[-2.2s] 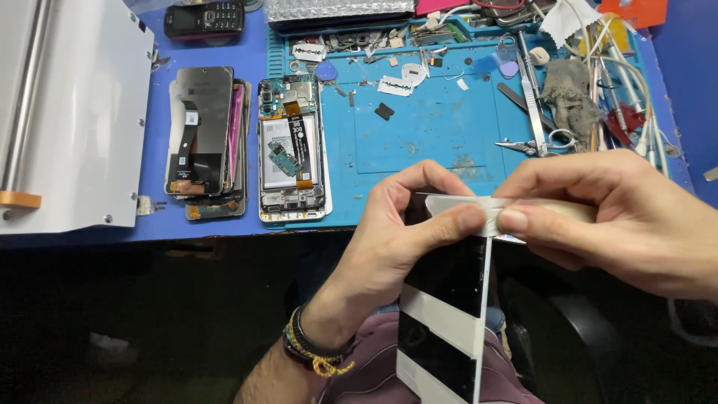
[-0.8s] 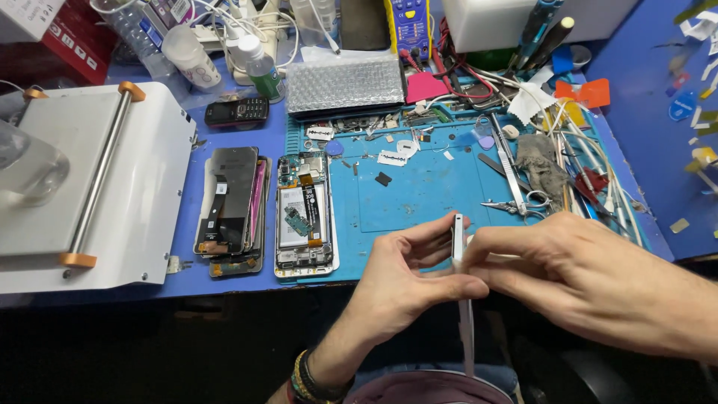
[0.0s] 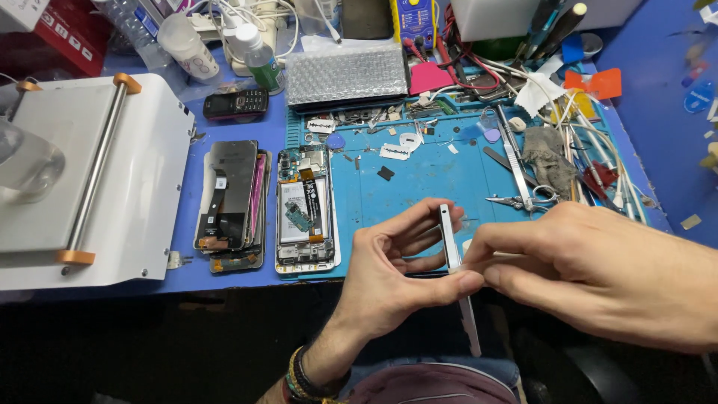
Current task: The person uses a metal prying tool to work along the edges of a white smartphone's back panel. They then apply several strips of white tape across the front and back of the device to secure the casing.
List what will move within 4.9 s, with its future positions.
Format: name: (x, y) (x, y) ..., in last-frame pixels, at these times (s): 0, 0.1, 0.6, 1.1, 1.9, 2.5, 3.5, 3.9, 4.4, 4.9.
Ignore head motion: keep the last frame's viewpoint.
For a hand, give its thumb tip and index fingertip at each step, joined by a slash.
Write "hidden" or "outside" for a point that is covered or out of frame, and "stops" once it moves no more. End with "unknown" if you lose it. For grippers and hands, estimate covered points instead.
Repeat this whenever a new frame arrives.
white smartphone: (458, 276) (455, 275) (430, 243) (426, 221) (423, 213) (434, 240) (444, 260) (448, 263) (449, 268) (450, 272)
roll of white masking tape: (510, 260) (513, 253) (516, 213) (509, 198) (503, 192) (529, 191) (550, 195) (549, 196) (555, 193) (558, 194)
left hand: (467, 290)/(454, 206) (464, 290)/(449, 205) (448, 263)/(423, 165) (426, 202)/(435, 155) (404, 196)/(401, 198) (413, 201)/(407, 214) (415, 211)/(414, 226) (416, 210)/(414, 223) (417, 213)/(416, 225) (417, 214)/(417, 228)
right hand: (503, 275)/(492, 291) (503, 278)/(494, 283) (507, 238)/(487, 240) (472, 211)/(462, 209) (469, 204)/(453, 196) (496, 205)/(493, 198) (504, 209)/(509, 223) (505, 213)/(506, 221) (510, 210)/(513, 223) (509, 208)/(515, 221)

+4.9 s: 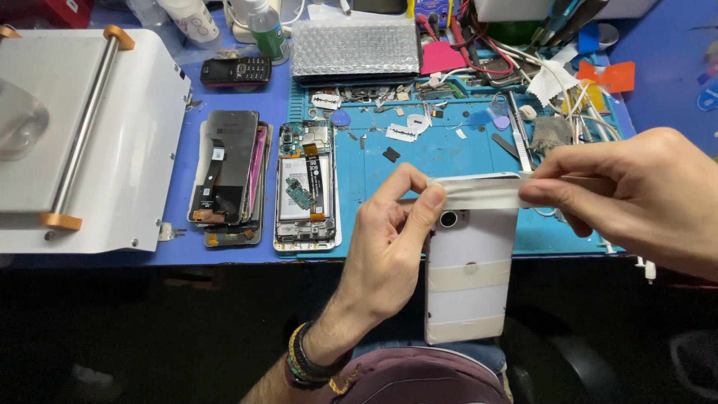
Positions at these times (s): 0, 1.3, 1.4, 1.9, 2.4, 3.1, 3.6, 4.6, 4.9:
white smartphone: (470, 260) (460, 261) (459, 257) (464, 266) (473, 269) (458, 269) (463, 263) (465, 310) (447, 295)
roll of white masking tape: (583, 189) (574, 202) (574, 200) (572, 205) (580, 201) (563, 210) (555, 196) (573, 241) (545, 224)
left hand: (439, 197)/(437, 213) (463, 198)/(451, 177) (464, 199)/(454, 177) (467, 203)/(453, 186) (469, 231)/(463, 189) (482, 213)/(460, 191) (493, 231)/(483, 217) (481, 237)/(476, 232) (460, 192)/(461, 203)
right hand: (530, 200)/(534, 213) (526, 209)/(522, 230) (527, 208)/(524, 229) (524, 211)/(520, 229) (531, 210)/(525, 230) (519, 221)/(520, 235) (532, 234)/(527, 232) (528, 254)/(528, 276) (510, 213)/(493, 226)

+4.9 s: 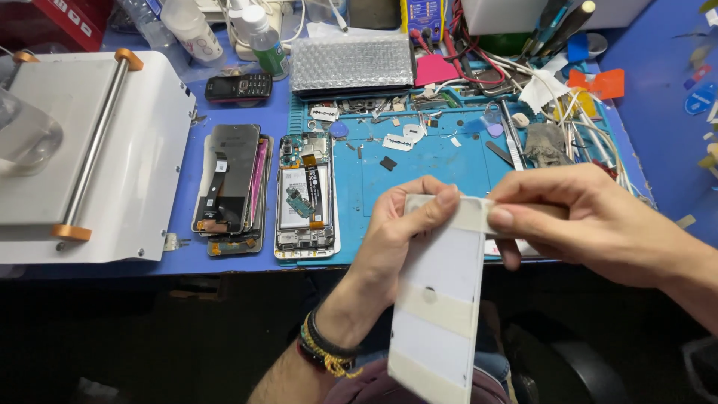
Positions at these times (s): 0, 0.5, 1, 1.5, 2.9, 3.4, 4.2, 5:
white smartphone: (439, 297) (443, 268) (453, 276) (469, 273) (462, 225) (454, 226) (439, 219) (450, 210)
roll of white masking tape: (533, 228) (504, 222) (512, 211) (528, 215) (536, 201) (507, 209) (575, 149) (549, 145)
left hand: (449, 199)/(451, 209) (419, 183)/(443, 183) (431, 195)/(437, 198) (412, 187)/(449, 184) (487, 220)/(465, 145) (471, 251)/(467, 159) (441, 258)/(453, 151) (456, 221)/(470, 146)
right hand: (500, 218)/(484, 231) (479, 186)/(464, 202) (479, 199)/(468, 216) (494, 191)/(483, 208) (515, 213)/(499, 209) (523, 256)/(490, 243) (514, 204)/(533, 196) (499, 192)/(517, 179)

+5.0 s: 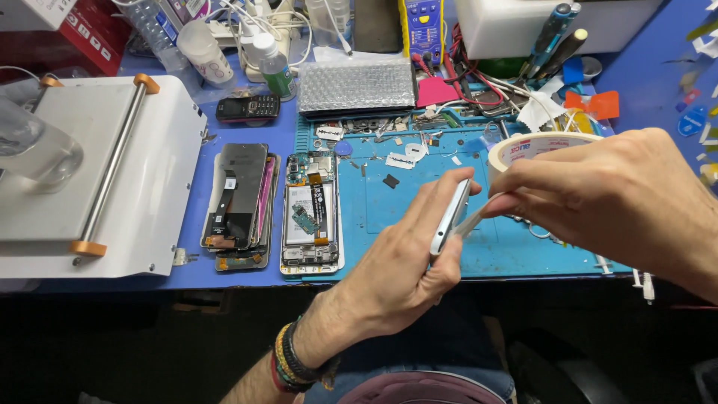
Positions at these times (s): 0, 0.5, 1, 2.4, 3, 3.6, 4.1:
white smartphone: (449, 230) (455, 255) (453, 269) (443, 277) (447, 285) (445, 302) (449, 300)
roll of white masking tape: (546, 165) (543, 184) (533, 194) (519, 230) (541, 229) (537, 259) (528, 252)
left hand: (456, 242)/(468, 167) (456, 217)/(474, 175) (457, 219)/(477, 191) (468, 247)/(457, 231) (457, 242)/(466, 215) (482, 265)/(479, 246) (478, 260)/(477, 241)
right hand: (498, 211)/(515, 198) (501, 204)/(507, 201) (492, 201)/(507, 199) (494, 241)/(493, 245) (506, 230)/(501, 242) (510, 259)/(488, 264) (493, 260)/(493, 265)

